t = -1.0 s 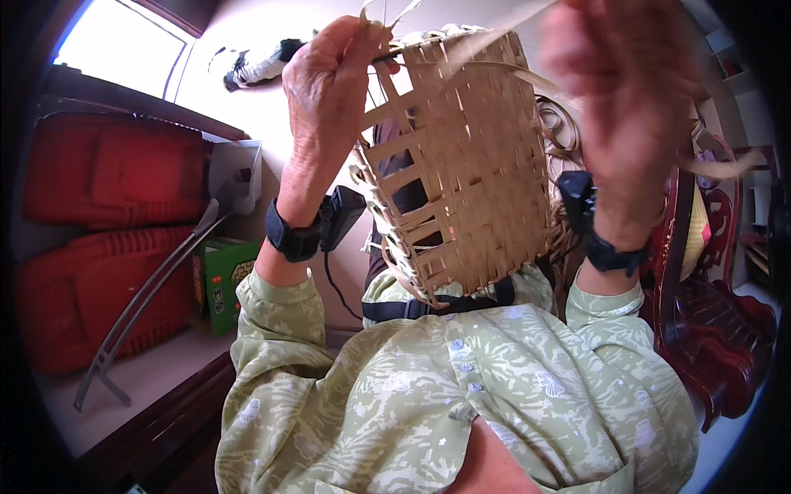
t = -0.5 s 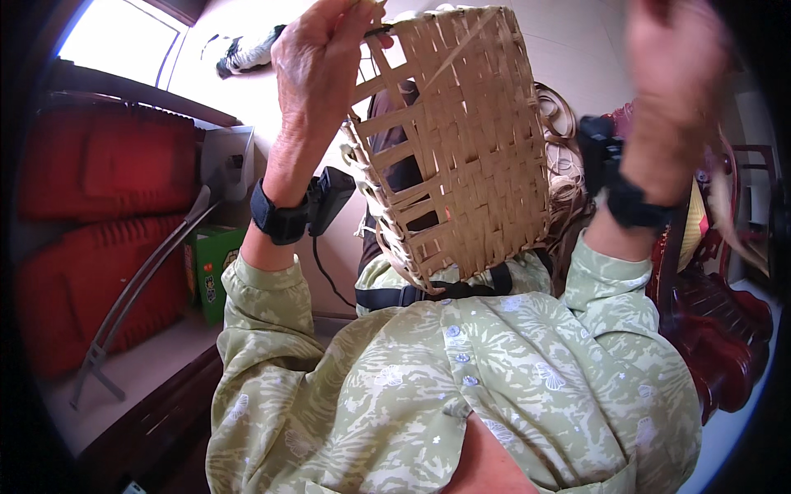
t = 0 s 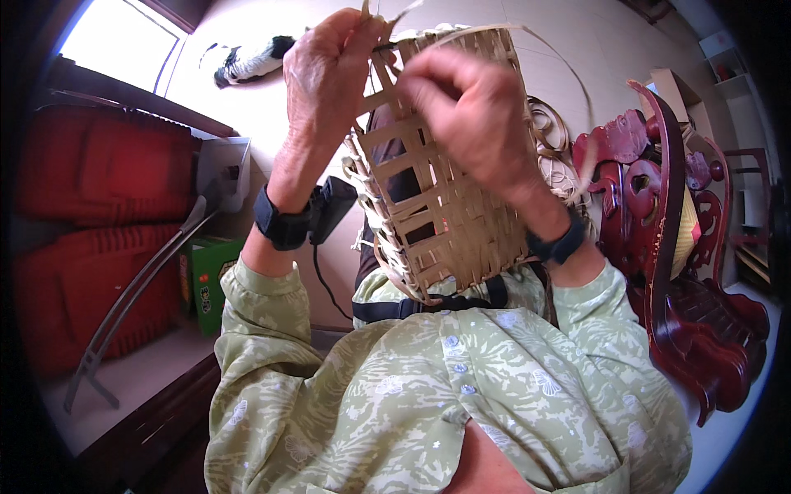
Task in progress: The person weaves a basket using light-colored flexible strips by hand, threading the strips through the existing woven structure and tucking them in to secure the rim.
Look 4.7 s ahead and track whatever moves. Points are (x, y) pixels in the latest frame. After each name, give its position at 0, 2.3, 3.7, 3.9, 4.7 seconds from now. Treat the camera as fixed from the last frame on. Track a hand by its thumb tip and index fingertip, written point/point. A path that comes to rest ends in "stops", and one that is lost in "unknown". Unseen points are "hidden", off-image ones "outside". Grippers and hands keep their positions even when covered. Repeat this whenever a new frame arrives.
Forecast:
woven tan basket: (442, 185) (444, 160) stops
long light-colored weaving strip: (519, 30) (550, 13) (575, 29) (605, 8) (599, 68)
left hand: (370, 27)/(373, 25) (384, 29)/(386, 33) (374, 28)/(375, 34) (386, 29)/(388, 31) (384, 36)/(386, 29)
right hand: (408, 76)/(414, 69) (649, 16)/outside unknown

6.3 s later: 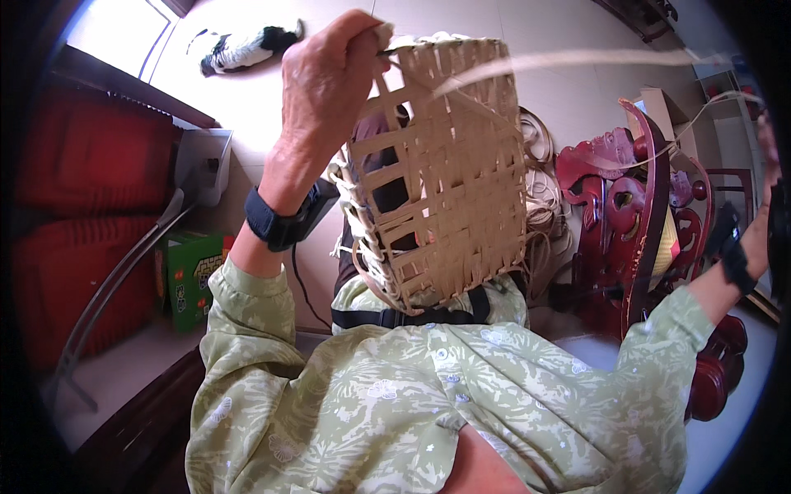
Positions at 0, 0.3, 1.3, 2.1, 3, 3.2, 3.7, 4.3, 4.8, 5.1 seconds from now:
long light-colored weaving strip: (593, 57) (614, 93) (603, 86) (591, 89) (567, 64) (413, 82) (592, 86) (538, 47) (441, 94) (573, 78)

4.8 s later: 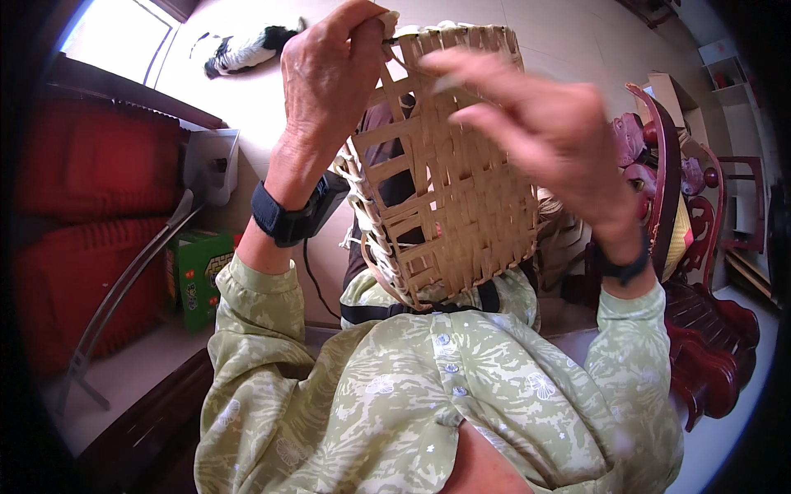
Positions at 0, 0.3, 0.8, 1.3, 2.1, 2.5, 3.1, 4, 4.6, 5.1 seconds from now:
long light-colored weaving strip: (442, 84) (578, 62) (477, 103) (393, 68) (403, 2) (399, 5) outside outside outside (474, 91)
left hand: (366, 23)/(379, 21) (357, 25)/(373, 23) (370, 17)/(375, 21) (349, 25)/(359, 26) (381, 33)/(381, 45) (384, 36)/(387, 45) (374, 28)/(374, 47) (381, 34)/(375, 48) (379, 36)/(374, 44) (390, 19)/(385, 33)
right hand: (479, 112)/(448, 68) (607, 64)/(598, 22) (576, 58)/(568, 32) (426, 112)/(459, 105) outside outside (423, 37)/(421, 22) outside (398, 27)/(404, 30) outside

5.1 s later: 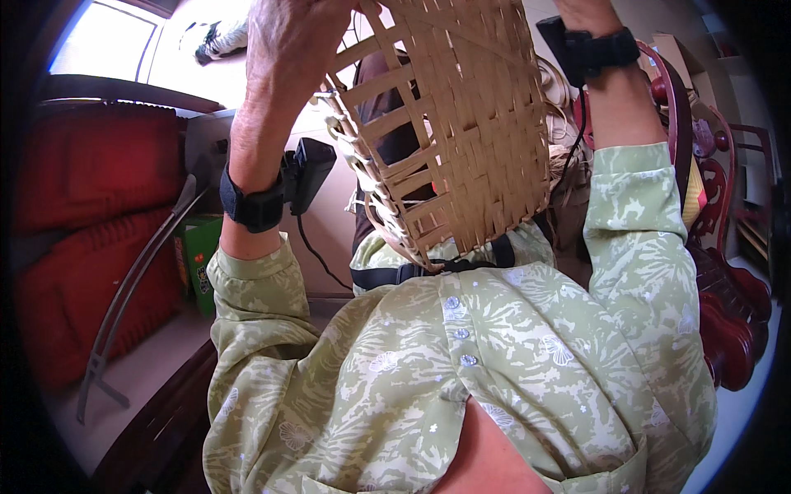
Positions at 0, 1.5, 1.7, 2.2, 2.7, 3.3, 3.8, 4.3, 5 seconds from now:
woven tan basket: (445, 123) (431, 111) (437, 109) (443, 106) (425, 112) (433, 102) (408, 39) outside (498, 14)
long light-colored weaving strip: (463, 40) (419, 28) (445, 36) (501, 36) (487, 167) (522, 38) outside hidden (257, 86)
left hand: outside outside/(329, 8) outside outside outside outside outside outside (371, 57)/(387, 63)
right hand: outside (486, 87)/(498, 74) (542, 80)/(556, 67) (598, 29)/(587, 38) (553, 93)/(501, 44) outside (522, 160)/(521, 160) (523, 105)/(518, 108) (638, 20)/(623, 24)

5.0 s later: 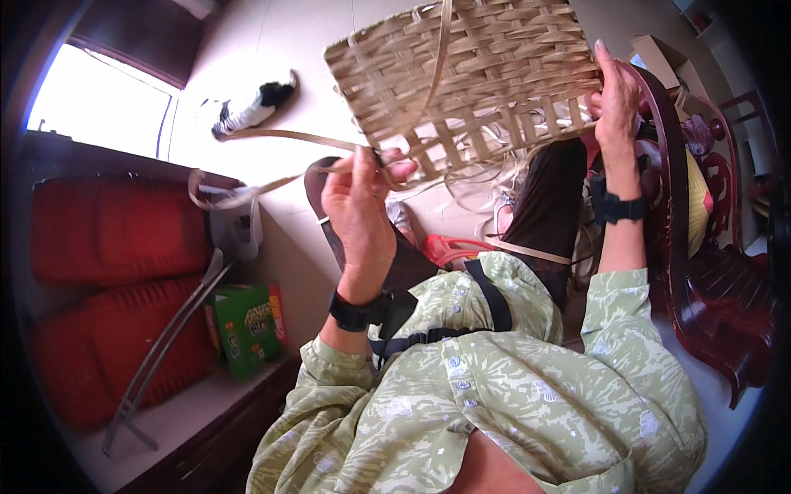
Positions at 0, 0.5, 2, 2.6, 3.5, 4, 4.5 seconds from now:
woven tan basket: (463, 86) (449, 172) (498, 201) (505, 192) (509, 193) (515, 167) (518, 165)
long light-colored weaving strip: (266, 185) (289, 270) (423, 310) (378, 294) (395, 281) (483, 179) (421, 282)
left hand: (358, 151)/(373, 153) (421, 249)/(432, 257) (399, 321)/(397, 310) (303, 336)/(294, 317) (307, 303)/(307, 301) (465, 277)/(461, 270) (412, 252)/(422, 230)
right hand: (600, 45)/(589, 54) (513, 32)/(521, 44) (501, 263)/(514, 252) (502, 268)/(492, 264) stops

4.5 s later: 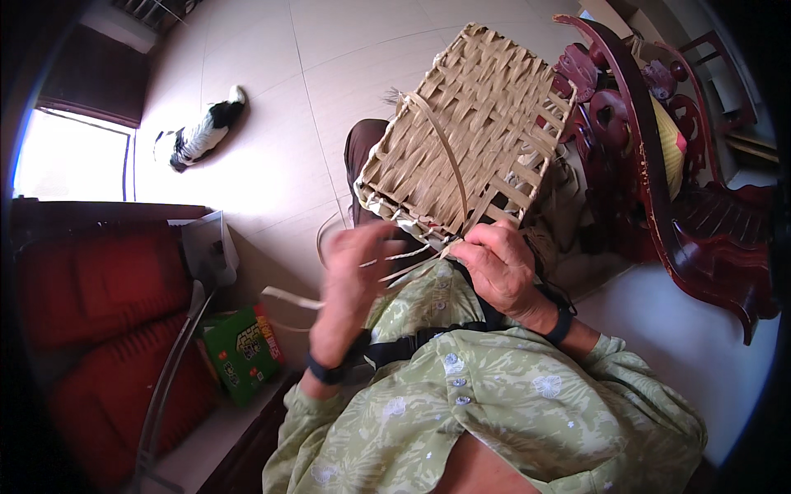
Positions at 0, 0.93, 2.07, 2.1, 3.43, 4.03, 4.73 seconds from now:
woven tan basket: (467, 136) (470, 145) (461, 156) (459, 155) (466, 150) (466, 154) (467, 143)
long light-colored weaving strip: (389, 278) (434, 246) (374, 285) (309, 323) (331, 293) (361, 298) (328, 290)
left hand: (376, 248)/(381, 223) (400, 257)/(397, 253) (352, 246)/(352, 234) (401, 245)/(403, 240) (255, 275)/(253, 256) (230, 290)/(225, 276) (208, 301)/(202, 298)

